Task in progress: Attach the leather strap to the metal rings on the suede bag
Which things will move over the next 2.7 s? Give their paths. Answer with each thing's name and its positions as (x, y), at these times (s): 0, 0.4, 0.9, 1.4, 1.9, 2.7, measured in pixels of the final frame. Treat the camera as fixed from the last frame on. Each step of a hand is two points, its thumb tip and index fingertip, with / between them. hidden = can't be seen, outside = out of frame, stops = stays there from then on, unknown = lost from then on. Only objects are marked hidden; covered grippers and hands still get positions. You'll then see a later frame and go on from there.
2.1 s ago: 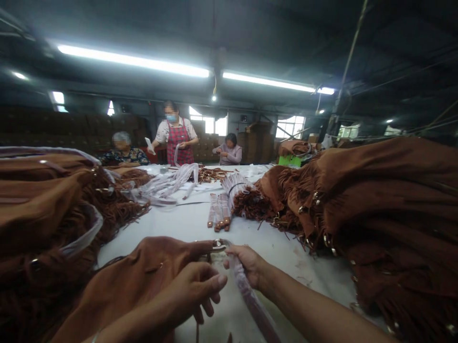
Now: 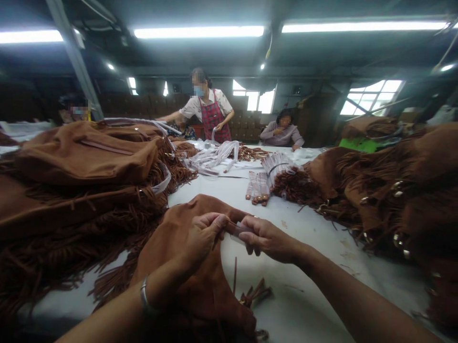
brown fringed suede bag: (182, 262) (182, 262) (189, 254) (190, 237) (195, 228) (191, 229)
plastic-wrapped leather strap: (238, 230) (247, 228) (268, 228) (273, 241) (269, 230) (253, 224)
left hand: (230, 216)/(231, 225) (242, 217)/(241, 225) (267, 323)/(273, 310) (251, 273)/(243, 263) (250, 244)/(244, 239) (248, 255)/(243, 239)
right hand: (239, 235)/(243, 237) (249, 231)/(244, 222) (247, 235)/(255, 246) (263, 234)/(265, 245) (259, 226)/(262, 238) (245, 231)/(250, 242)

